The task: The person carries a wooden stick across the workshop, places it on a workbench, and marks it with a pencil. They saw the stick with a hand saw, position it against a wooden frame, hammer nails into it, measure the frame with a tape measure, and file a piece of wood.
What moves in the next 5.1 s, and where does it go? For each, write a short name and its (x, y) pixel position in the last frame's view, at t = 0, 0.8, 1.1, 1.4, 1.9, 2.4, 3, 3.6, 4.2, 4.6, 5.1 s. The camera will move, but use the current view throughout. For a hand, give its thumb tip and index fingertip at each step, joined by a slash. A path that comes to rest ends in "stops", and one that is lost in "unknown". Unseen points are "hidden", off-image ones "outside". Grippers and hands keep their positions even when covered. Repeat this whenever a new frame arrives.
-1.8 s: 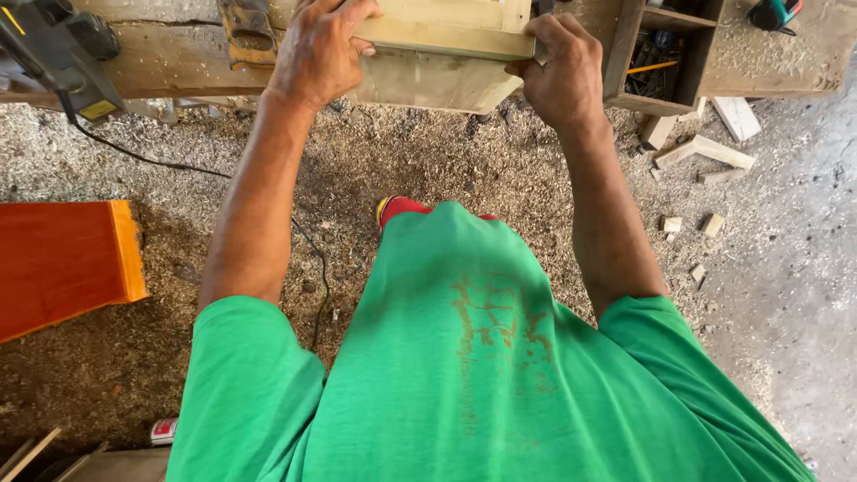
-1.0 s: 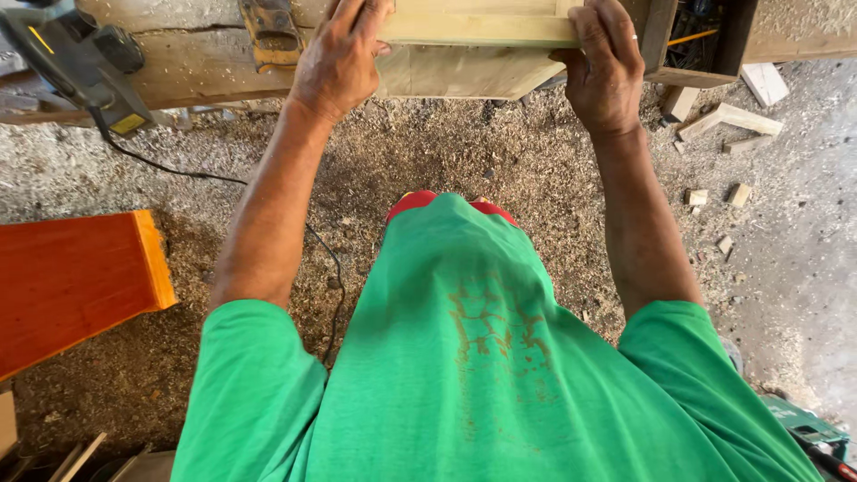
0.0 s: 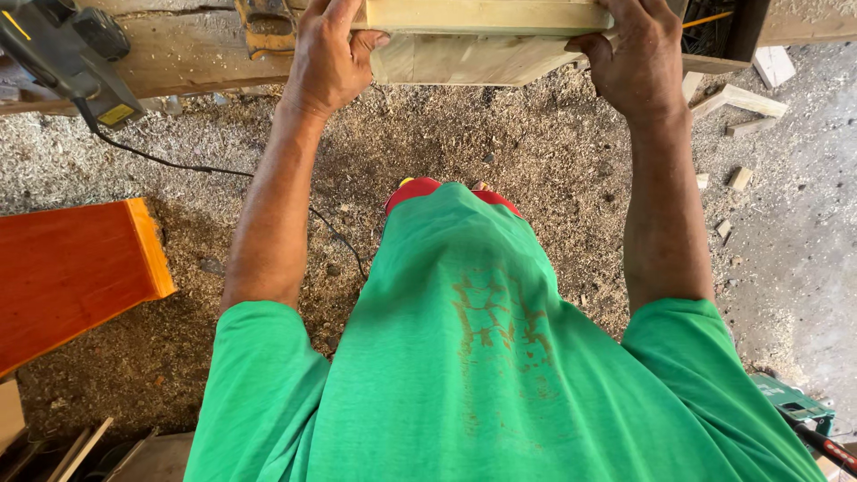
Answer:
pale wooden frame: (479, 24) (479, 17) (481, 16) outside stops
left hand: (381, 28)/outside (390, 23)/outside (403, 44)/outside (547, 112)/(552, 101) outside outside outside outside outside outside outside
right hand: (576, 40)/(595, 1) (584, 37)/(606, 3) (580, 62)/outside (632, 75)/(652, 50) (751, 51)/(762, 34) (744, 49)/(749, 37) (751, 43)/(755, 29) (743, 54)/(741, 46) outside outside outside

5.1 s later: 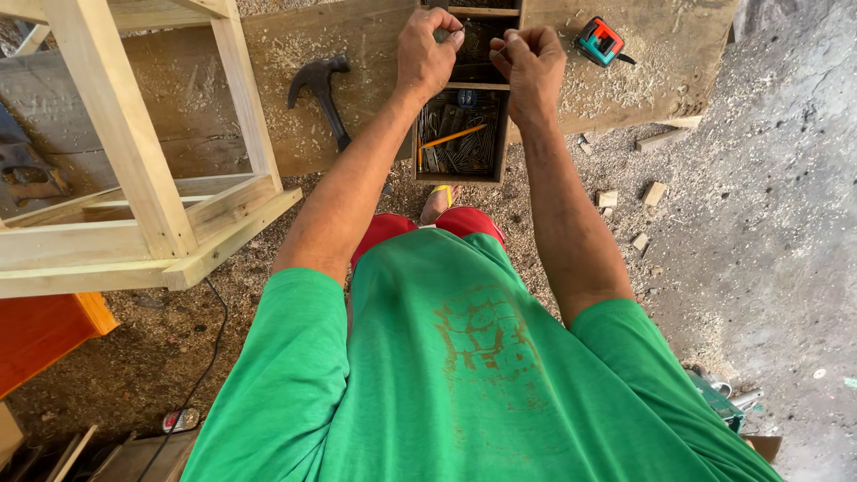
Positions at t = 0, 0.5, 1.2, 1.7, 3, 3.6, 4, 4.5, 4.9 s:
claw hammer with black handle: (329, 110) (329, 110) (329, 110) (320, 104) (234, 370) (232, 330) (222, 349) (239, 386) (263, 318)
small bunch of nails: (503, 43) (529, 63) (468, 95) hidden hidden hidden hidden hidden hidden
steel nail: hidden hidden (475, 23) hidden hidden hidden hidden (197, 219) (198, 221)
left hand: (472, 12)/(465, 7) (492, 31)/(493, 42) (478, 19)/(475, 4) (334, 150)/(330, 141) (190, 189)/(192, 201) (215, 198)/(215, 203) (217, 194)/(220, 200) (218, 192)/(219, 208) (255, 200)/(226, 169)
right hand: (504, 0)/(512, 6) (543, 14)/(527, 13) (459, 80)/(462, 85) (302, 144)/(307, 126) (163, 423)/(215, 390) (181, 372)/(223, 356) (161, 390)/(207, 377) (160, 437)/(213, 402) (212, 353)/(252, 344)

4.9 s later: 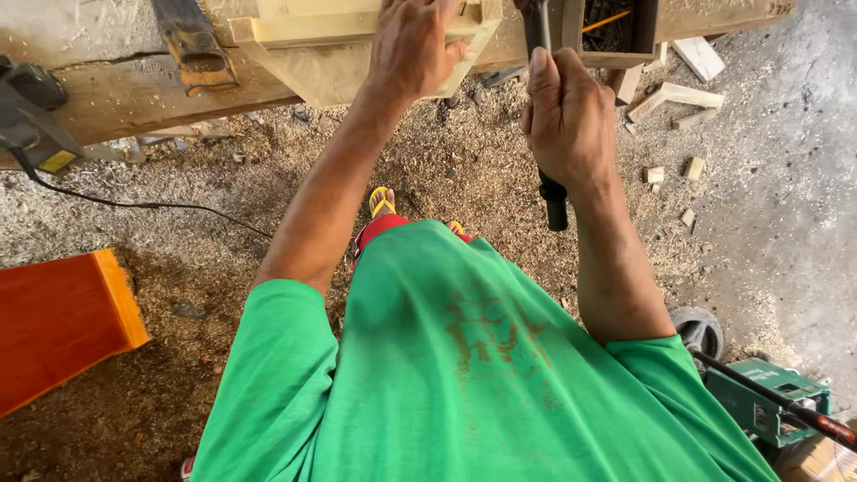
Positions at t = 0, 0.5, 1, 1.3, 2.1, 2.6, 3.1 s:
claw hammer with black handle: (544, 74) (520, 78) (588, 43) (524, 63) (516, 69) (621, 49) (699, 35)
left hand: (467, 40)/outside (481, 38)/outside (483, 33)/outside (484, 30)/outside (448, 27)/outside stops
right hand: (540, 60)/(536, 97) (517, 67)/(517, 99) (575, 48)/(559, 72) (521, 54)/(523, 89) (514, 50)/(520, 86) (622, 49)/(573, 59) (670, 44)/(618, 68)

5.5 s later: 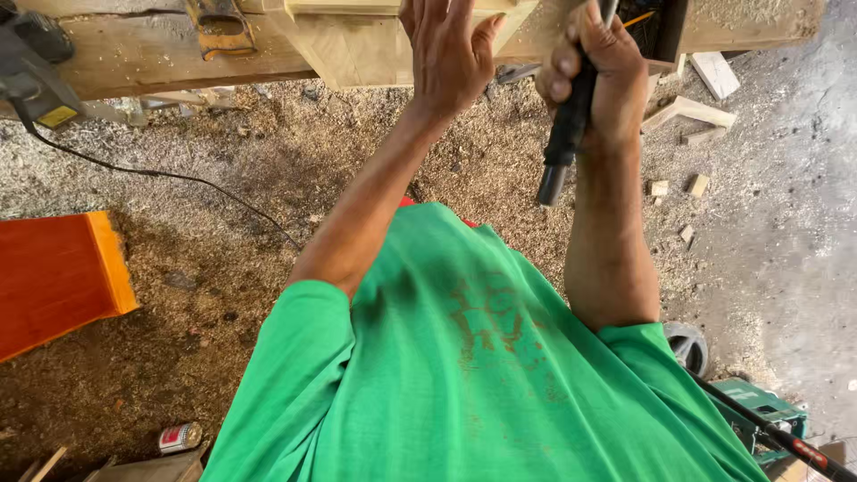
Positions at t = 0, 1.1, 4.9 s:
pale wooden frame: (395, 27) (383, 55) (383, 55)
claw hammer with black handle: (581, 80) (518, 92) (500, 78)
left hand: (495, 17)/outside (477, 95)/(482, 60) unknown
right hand: (599, 18)/(582, 44) (524, 61)/(500, 53) (503, 71)/(502, 103)

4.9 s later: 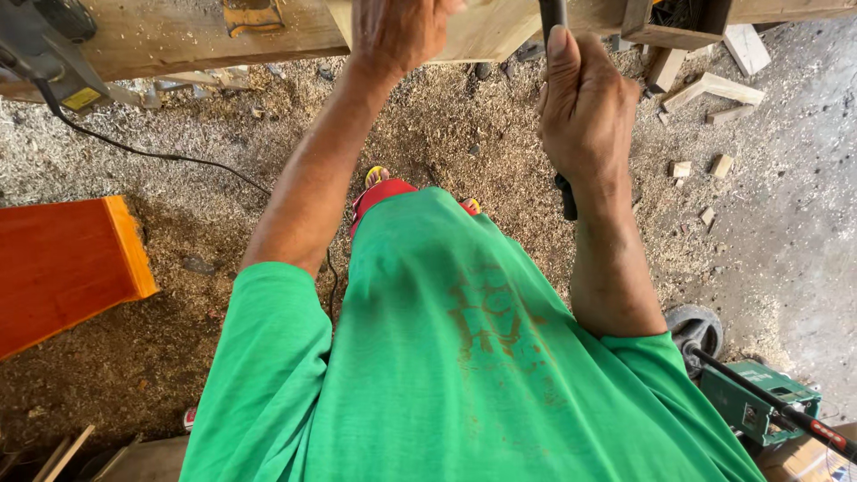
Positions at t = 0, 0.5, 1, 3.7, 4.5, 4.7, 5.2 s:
pale wooden frame: (462, 20) (466, 2) outside outside stops
claw hammer with black handle: (557, 47) (544, 26) (537, 18) (529, 48) (515, 31) (534, 22) (486, 19)
right hand: (564, 38)/(556, 75) (555, 9)/(557, 50) outside/(567, 2) (524, 35)/outside outside/(500, 29) outside/(522, 7) outside/(479, 11)

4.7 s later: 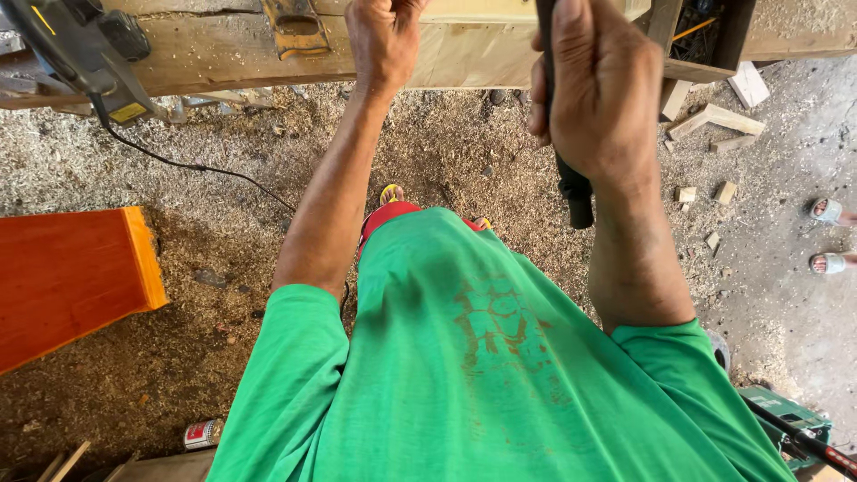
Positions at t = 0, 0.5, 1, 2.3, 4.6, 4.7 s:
claw hammer with black handle: (552, 67) (507, 61) (528, 52) (494, 66) (468, 65) (508, 64)
left hand: outside/(419, 5) outside/(436, 5) outside (424, 37)/(416, 9) (412, 35)/(406, 9) (417, 35)/(412, 3)
right hand: (572, 5)/(540, 54) (503, 13)/(500, 53) (541, 17)/(526, 59) (488, 38)/(493, 78) (485, 51)/(499, 57) (504, 48)/(506, 36)

